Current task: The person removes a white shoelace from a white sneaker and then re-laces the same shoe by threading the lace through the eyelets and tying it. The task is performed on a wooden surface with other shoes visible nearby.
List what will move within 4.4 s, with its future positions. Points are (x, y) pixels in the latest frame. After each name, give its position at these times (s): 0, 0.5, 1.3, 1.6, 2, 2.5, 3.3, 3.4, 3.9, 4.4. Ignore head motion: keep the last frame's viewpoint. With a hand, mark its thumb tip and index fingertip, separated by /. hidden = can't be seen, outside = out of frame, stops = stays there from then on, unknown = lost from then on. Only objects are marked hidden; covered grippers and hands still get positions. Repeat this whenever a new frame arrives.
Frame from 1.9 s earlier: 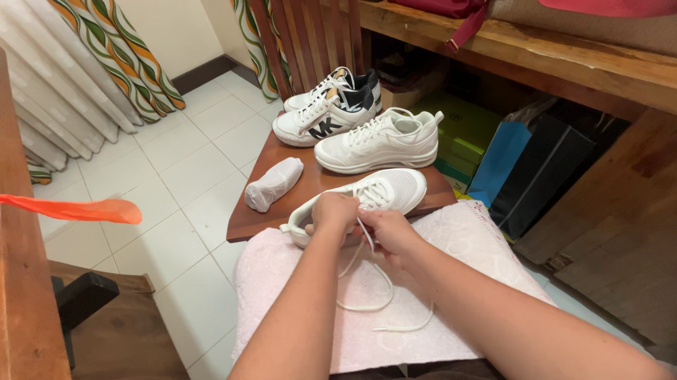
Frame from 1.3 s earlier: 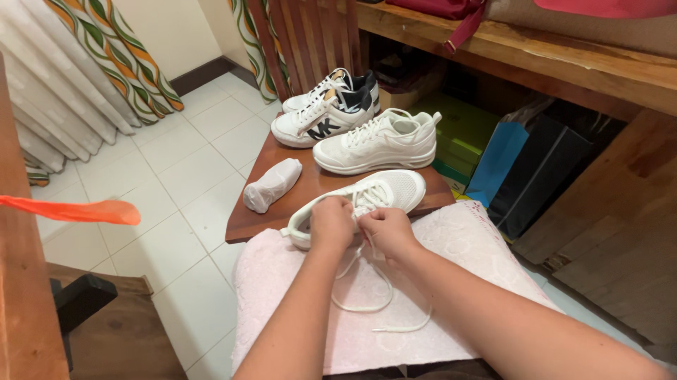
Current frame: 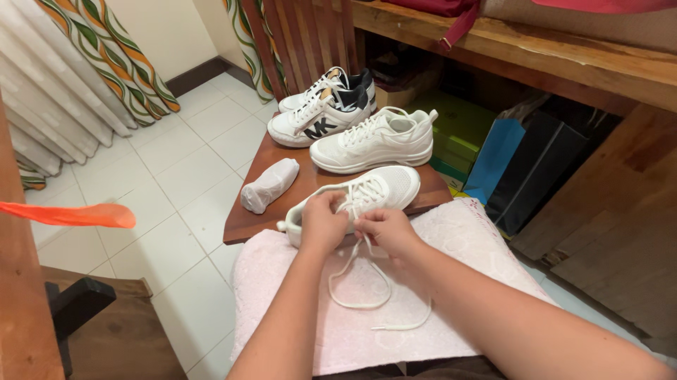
white mesh sneaker: (358, 201) (349, 208) (333, 223) (330, 223) (317, 235) stops
white shoelace: (362, 234) (356, 231) (360, 201) (358, 192) (384, 171) (404, 136) (383, 164) (383, 163) (355, 162) (356, 179)
left hand: (344, 211)/(341, 195) (341, 208)/(339, 197) (339, 207)/(337, 193) (335, 204)/(334, 190) (376, 178)/(374, 175) (397, 144)/(398, 149) (374, 157)/(374, 167) (367, 158)/(370, 168) (311, 151)/(318, 158) (295, 164)/(302, 169)
right hand: (356, 223)/(356, 226) (362, 206)/(362, 217) (412, 142)/(411, 153) (438, 116)/(426, 130) (434, 110)/(418, 114) (454, 110)/(453, 96) (396, 163)/(394, 172) (407, 164)/(405, 175) (458, 150)/(449, 162) (510, 109)/(500, 121)

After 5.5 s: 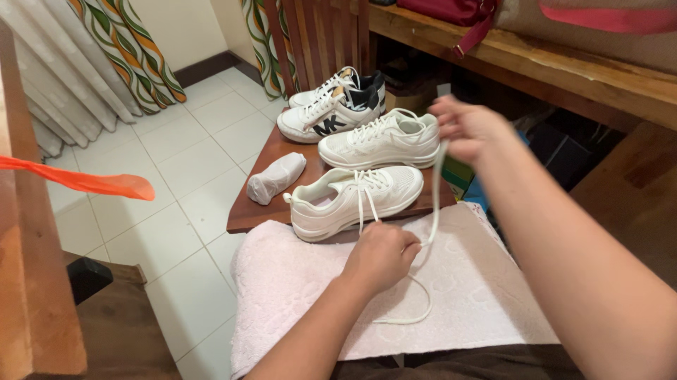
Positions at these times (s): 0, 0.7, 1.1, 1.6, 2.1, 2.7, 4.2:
white mesh sneaker: (354, 201) (349, 175) (343, 174) (347, 176) (356, 175) (347, 179) (353, 176)
left hand: (417, 248)/(415, 246) (344, 162)/(344, 160) (344, 163)/(343, 164) (349, 163)/(341, 165) (334, 141)/(320, 143) (319, 163)/(339, 154) (341, 172)/(342, 173)
right hand: (445, 97)/(440, 105) (355, 174)/(359, 177) (350, 171)/(356, 179) (351, 173)/(357, 175) (348, 174)/(352, 180) (348, 176)/(352, 184) (355, 177)/(355, 185)

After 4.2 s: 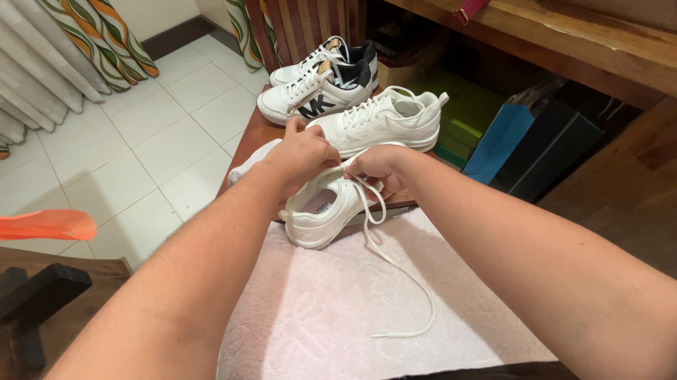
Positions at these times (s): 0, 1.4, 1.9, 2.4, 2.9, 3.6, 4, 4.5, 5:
white shoelace: (368, 211) (366, 209) (368, 210) (369, 209) (362, 195) stops
left hand: (331, 169)/(333, 168) (323, 168)/(322, 167) (324, 169)/(325, 167) (337, 164)/(332, 157) (301, 145)/(299, 140) (321, 167)/(328, 167) (321, 166)/(324, 166) (334, 170)/(328, 173) (333, 168)/(332, 164)

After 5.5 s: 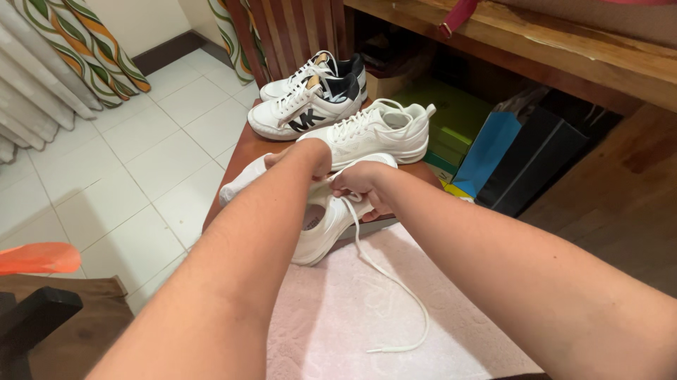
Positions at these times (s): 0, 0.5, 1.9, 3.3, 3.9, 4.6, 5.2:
white shoelace: (352, 209) (346, 202) (356, 240) (358, 237) (354, 222) (346, 200) (343, 184)
left hand: (333, 171)/(328, 169) (282, 165)/(272, 158) (311, 180)/(302, 182) (319, 181)/(312, 187) (322, 168)/(317, 180) (305, 163)/(302, 181) (317, 190)/(294, 191)
right hand: (331, 186)/(334, 194) (333, 186)/(334, 193) (336, 189)/(331, 190) (327, 186)/(329, 186) (321, 188)/(331, 188) (340, 172)/(337, 176) (335, 214)/(336, 213)

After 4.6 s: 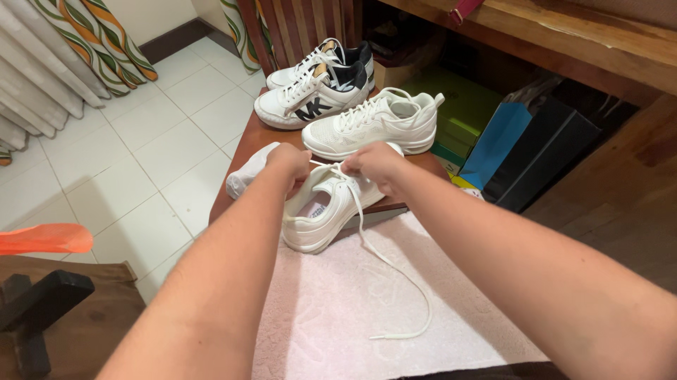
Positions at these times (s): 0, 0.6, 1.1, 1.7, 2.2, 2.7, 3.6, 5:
white mesh sneaker: (341, 197) (344, 189) (359, 157) (381, 191) (400, 149) (389, 179) (322, 187) (362, 253)
white shoelace: (351, 190) (349, 174) (349, 154) (332, 178) (327, 144) (321, 169) (310, 178) (364, 181)
left hand: (311, 153)/(307, 171) (322, 180)/(299, 181) (310, 161)/(292, 159) (257, 185)/(225, 197) (228, 160)/(205, 140) (218, 185)/(224, 155) (224, 178)/(194, 157) (319, 217)/(297, 191)
right hand: (345, 162)/(343, 166) (340, 204)/(342, 203) (427, 156)/(422, 136) (499, 196)/(429, 112) (540, 194)/(473, 64) (491, 226)/(445, 97) (575, 126)/(530, 36) (396, 69)/(385, 71)

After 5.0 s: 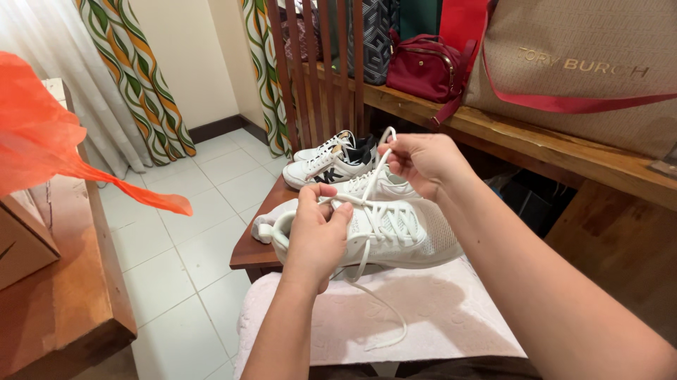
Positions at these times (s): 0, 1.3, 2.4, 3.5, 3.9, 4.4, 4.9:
white mesh sneaker: (370, 232) (351, 241) (346, 237) stops
white shoelace: (372, 206) (353, 224) stops
left hand: (348, 206)/(336, 194) (344, 209)/(336, 200) (341, 212)/(338, 219) (344, 226)/(338, 213) (344, 222)/(337, 219) (332, 216)/(333, 210) (334, 212)/(330, 208)
right hand: (395, 142)/(389, 143) (453, 204)/(444, 202) (365, 266)/(363, 234) (367, 265)/(367, 237) (367, 263)/(368, 235) (370, 262)/(372, 234) (370, 260)/(380, 228)

